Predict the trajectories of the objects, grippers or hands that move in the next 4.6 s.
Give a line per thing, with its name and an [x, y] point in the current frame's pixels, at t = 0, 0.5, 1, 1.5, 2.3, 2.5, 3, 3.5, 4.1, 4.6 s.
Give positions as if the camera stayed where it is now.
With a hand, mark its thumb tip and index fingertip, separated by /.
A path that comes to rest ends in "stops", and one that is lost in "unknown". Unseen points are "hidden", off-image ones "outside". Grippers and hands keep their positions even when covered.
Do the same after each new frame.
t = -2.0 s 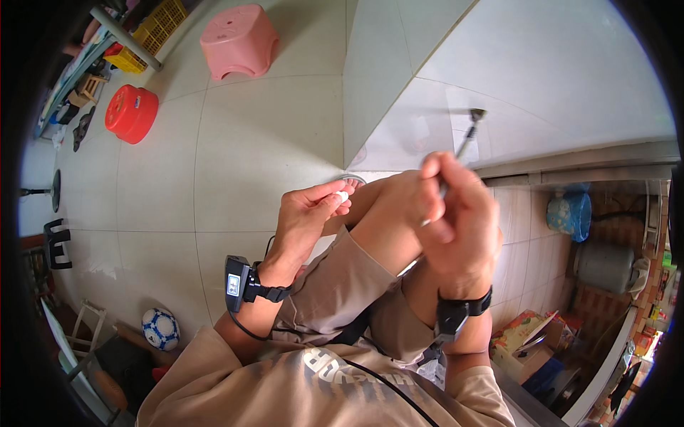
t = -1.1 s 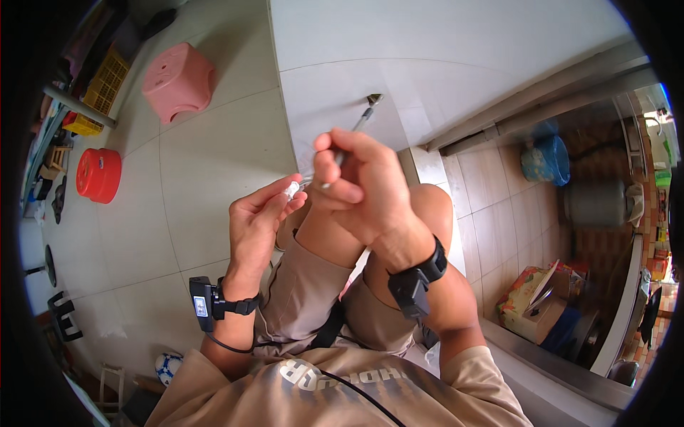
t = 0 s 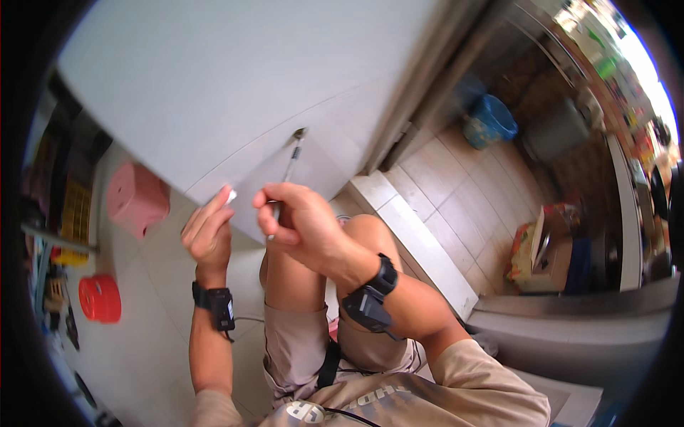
long thin gray brush: [289, 174] [290, 160] [277, 169] [341, 129] [338, 130] [336, 125] [332, 126] [325, 123] [354, 112] [309, 138]
crumpled white tissue: [231, 196] [230, 242] [232, 271] [229, 259] [231, 262] [227, 265] [230, 262] [231, 261] stops
left hand: [223, 207]/[226, 210] [227, 247]/[229, 251] [235, 274]/[235, 279] [233, 265]/[233, 273] [236, 267]/[235, 276] [231, 270]/[231, 280] [233, 266]/[232, 273] stops
right hand: [269, 185]/[259, 201] [271, 164]/[267, 175] [253, 182]/[243, 208] [317, 135]/[312, 150] [314, 139]/[314, 150] [312, 135]/[311, 145] [304, 144]/[301, 152] [295, 145]/[287, 147] [348, 127]/[336, 118] [305, 154]/[288, 146]

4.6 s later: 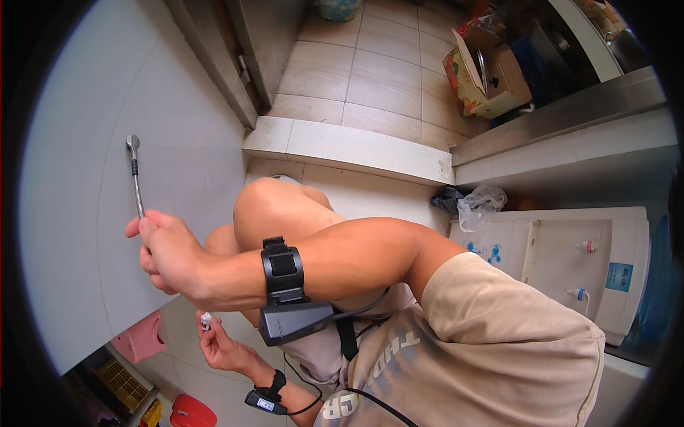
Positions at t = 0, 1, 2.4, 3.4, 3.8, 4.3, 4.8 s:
long thin gray brush: [138, 194] [144, 171] [132, 253] [142, 212] [138, 225] [144, 160] [60, 258]
crumpled white tissue: [205, 319] [208, 322] hidden [214, 331] [202, 344] [235, 378] [237, 384]
left hand: [210, 322]/[216, 330] [213, 324]/[218, 332] [208, 339]/[207, 340] [222, 335]/[226, 345] [210, 344]/[216, 355] [241, 379]/[248, 390] [247, 385]/[253, 398]
right hand: [146, 212]/[133, 220] [146, 190]/[132, 211] [137, 280]/[144, 314] [144, 235]/[149, 262] [141, 250]/[152, 275] [161, 183]/[179, 219] [122, 273]/[142, 223]

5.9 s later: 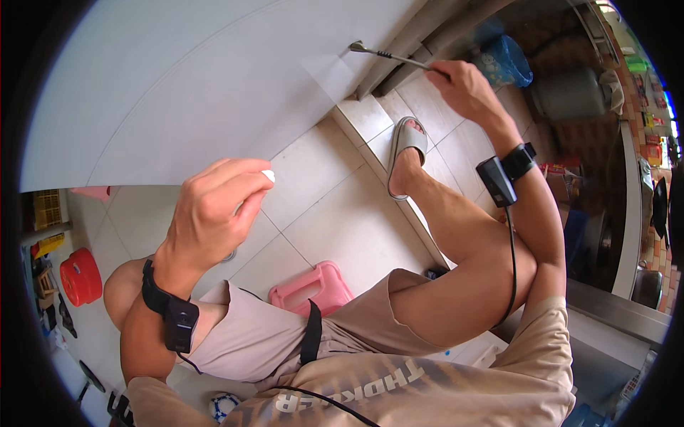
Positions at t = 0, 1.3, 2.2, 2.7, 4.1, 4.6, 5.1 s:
long thin gray brush: [401, 59] [304, 94] [288, 114] [258, 145] [406, 54] [438, 49] [402, 61]
crumpled white tissue: [268, 176] hidden hidden hidden hidden [265, 149] [245, 159]
left hand: [257, 190]/[262, 180] [235, 149]/[241, 143] [308, 231]/[305, 232] [321, 258]/[317, 257] [315, 246]/[314, 247] [263, 150]/[261, 148] [235, 161]/[235, 134]
right hand: [428, 73]/[432, 70] [344, 98]/[345, 86] [322, 116]/[329, 111] [295, 142]/[298, 132] [429, 65]/[432, 59] [445, 70]/[443, 73] [418, 82]/[419, 84]

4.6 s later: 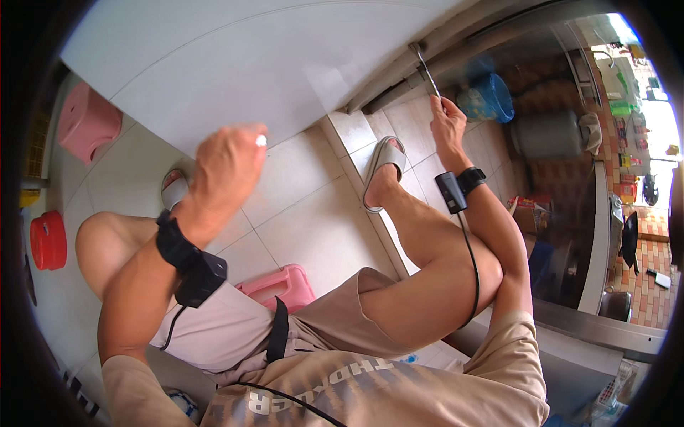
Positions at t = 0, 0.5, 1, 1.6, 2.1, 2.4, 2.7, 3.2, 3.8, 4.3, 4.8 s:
long thin gray brush: [430, 77] [396, 83] [357, 90] [364, 102] [312, 119] [278, 128] [243, 148] [392, 88] [372, 92] [379, 81] [388, 38]
crumpled white tissue: [261, 140] [237, 148] [221, 152] hidden hidden hidden hidden [218, 142] hidden hidden [219, 88]
left hand: [260, 140]/[258, 139] [228, 147]/[233, 122] [216, 153]/[219, 113] [214, 172]/[225, 142] [253, 222]/[261, 205] [271, 265]/[272, 260] [277, 279]/[276, 275] [220, 147]/[216, 144] [226, 141]/[225, 149] [234, 131]/[236, 129] [204, 100]/[212, 97]
right hand: [433, 97]/[430, 100] [406, 104]/[407, 107] [381, 105]/[386, 103] [381, 114]/[392, 120] [335, 125]/[350, 130] [300, 128]/[318, 132] [268, 154]/[288, 150] [406, 102]/[411, 103] [389, 100]/[395, 92] [394, 84]/[395, 74] [415, 58]/[423, 45]

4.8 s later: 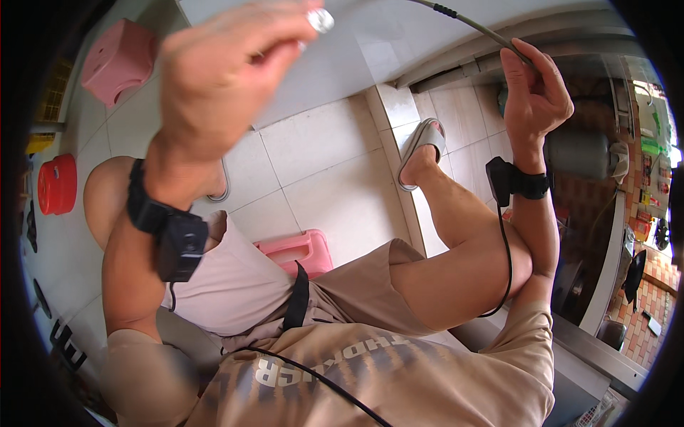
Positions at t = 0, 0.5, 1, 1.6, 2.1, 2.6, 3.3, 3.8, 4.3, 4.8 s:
long thin gray brush: [476, 26] [459, 31] [500, 23] [484, 10] [410, 30] [441, 12] [450, 9] [408, 28] [489, 17] [413, 39]
crumpled white tissue: [320, 20] [302, 40] hidden hidden [284, 66] [284, 54] [284, 33] [274, 35] [288, 32] [281, 38]
left hand: [298, 28]/[308, 27] [277, 52]/[288, 48] [296, 7]/[290, 9] [301, 37]/[305, 34] [275, 58]/[277, 53] [267, 30]/[267, 30] [269, 30]/[265, 27] [267, 30]/[269, 26] [274, 32]/[271, 30] [280, 32]/[279, 26]
right hand: [497, 51]/[508, 42] [500, 59]/[507, 45] [528, 51]/[539, 44] [518, 40]/[526, 31] [445, 47]/[449, 31] [473, 37]/[482, 23] [490, 45]/[501, 32] [455, 49]/[458, 32] [517, 49]/[525, 36] [454, 52]/[460, 38]

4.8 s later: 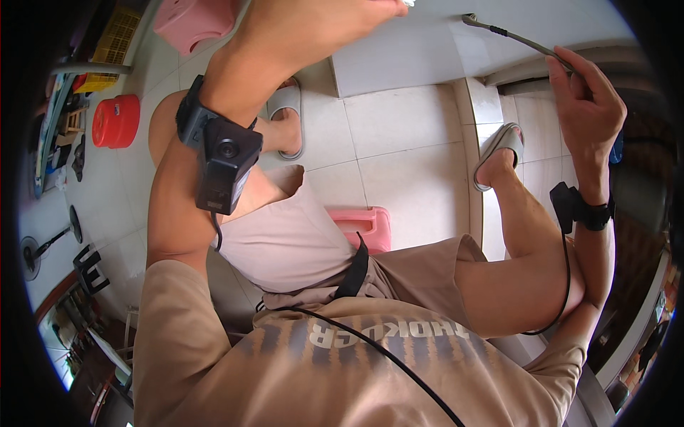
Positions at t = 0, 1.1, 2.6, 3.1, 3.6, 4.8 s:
long thin gray brush: [522, 39] [551, 35] [587, 34] [543, 37] [604, 61] [535, 37]
crumpled white tissue: [408, 3] hidden outside outside outside outside
left hand: outside outside [388, 5]/outside outside outside [359, 3]/outside
right hand: [557, 62]/[564, 50] [583, 65]/[592, 55] [620, 99]/[627, 84] [578, 72]/[589, 58] [620, 95]/[628, 85] [570, 72]/[579, 66]

